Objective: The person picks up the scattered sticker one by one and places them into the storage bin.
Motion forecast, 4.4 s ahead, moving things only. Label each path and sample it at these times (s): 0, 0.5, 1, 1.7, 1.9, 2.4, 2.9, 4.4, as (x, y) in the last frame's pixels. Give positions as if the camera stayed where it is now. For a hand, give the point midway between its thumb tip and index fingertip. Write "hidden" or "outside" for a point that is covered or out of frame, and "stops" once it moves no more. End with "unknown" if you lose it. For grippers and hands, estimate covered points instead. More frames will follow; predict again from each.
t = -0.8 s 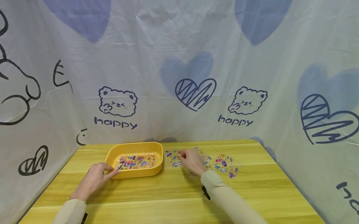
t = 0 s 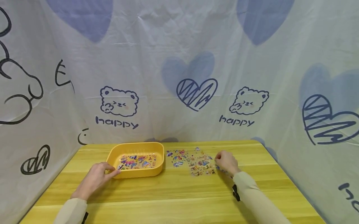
clear sticker sheet with pink and purple figures: (227, 166) (227, 166) (227, 166) (228, 165) (227, 165) (229, 165) (228, 161) (209, 152)
right hand: (212, 157) (236, 160) (237, 161) (236, 162) (237, 162) (239, 163) (236, 154) (220, 148)

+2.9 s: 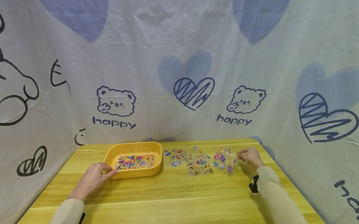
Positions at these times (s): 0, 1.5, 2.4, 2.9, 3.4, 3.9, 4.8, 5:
clear sticker sheet with pink and purple figures: (225, 160) (207, 151) (189, 153) (175, 152) (166, 151) (153, 147) (136, 159) (136, 159)
right hand: (234, 153) (217, 147) (201, 145) (187, 145) (177, 143) (168, 139) (151, 147) (150, 148)

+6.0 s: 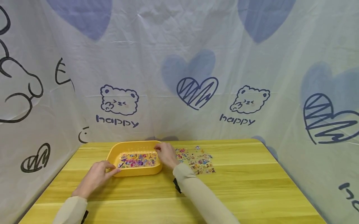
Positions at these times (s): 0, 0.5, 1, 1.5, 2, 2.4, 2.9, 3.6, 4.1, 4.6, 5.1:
clear sticker sheet with small pastel figures: (197, 156) (197, 156) (197, 156) (197, 156) (197, 156) (197, 156) (199, 157) (202, 156) (202, 155) (203, 151) (200, 147)
right hand: (155, 147) (161, 148) (174, 152) (194, 153) (208, 152) (206, 155) (208, 154) (208, 153) (212, 149) (213, 146) (211, 143)

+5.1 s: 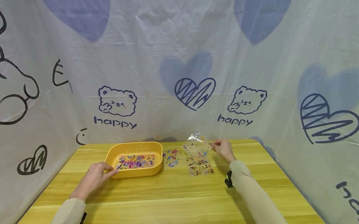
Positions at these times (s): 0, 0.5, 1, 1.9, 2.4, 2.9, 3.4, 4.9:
clear sticker sheet with small pastel figures: (196, 146) (189, 143) (177, 144) (155, 144) (141, 145) (136, 153) (134, 158) (136, 161)
right hand: (209, 144) (202, 141) (191, 141) (170, 142) (157, 141) (150, 144) (146, 148) (176, 150)

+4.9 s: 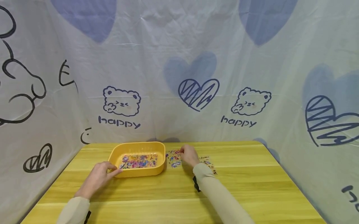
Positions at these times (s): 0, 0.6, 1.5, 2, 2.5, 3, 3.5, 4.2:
clear sticker sheet with blue and pink figures: (174, 159) (174, 159) (177, 158) (177, 157) (179, 154) (182, 152) (186, 147) (181, 145)
right hand: (178, 150) (187, 157) (182, 160) (182, 160) (189, 153) (191, 147) (195, 142) (193, 138)

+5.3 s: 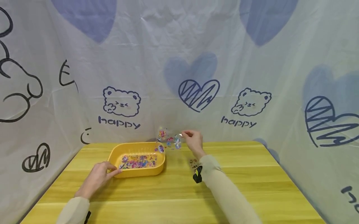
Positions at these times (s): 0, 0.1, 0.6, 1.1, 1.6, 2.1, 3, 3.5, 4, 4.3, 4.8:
clear sticker sheet with blue and pink figures: (169, 139) (167, 140) (155, 142) (144, 155) (140, 161) stops
right hand: (181, 132) (178, 132) (169, 134) (158, 143) (159, 144) (163, 145) (173, 153) (187, 155) (207, 161) (212, 166) (208, 169)

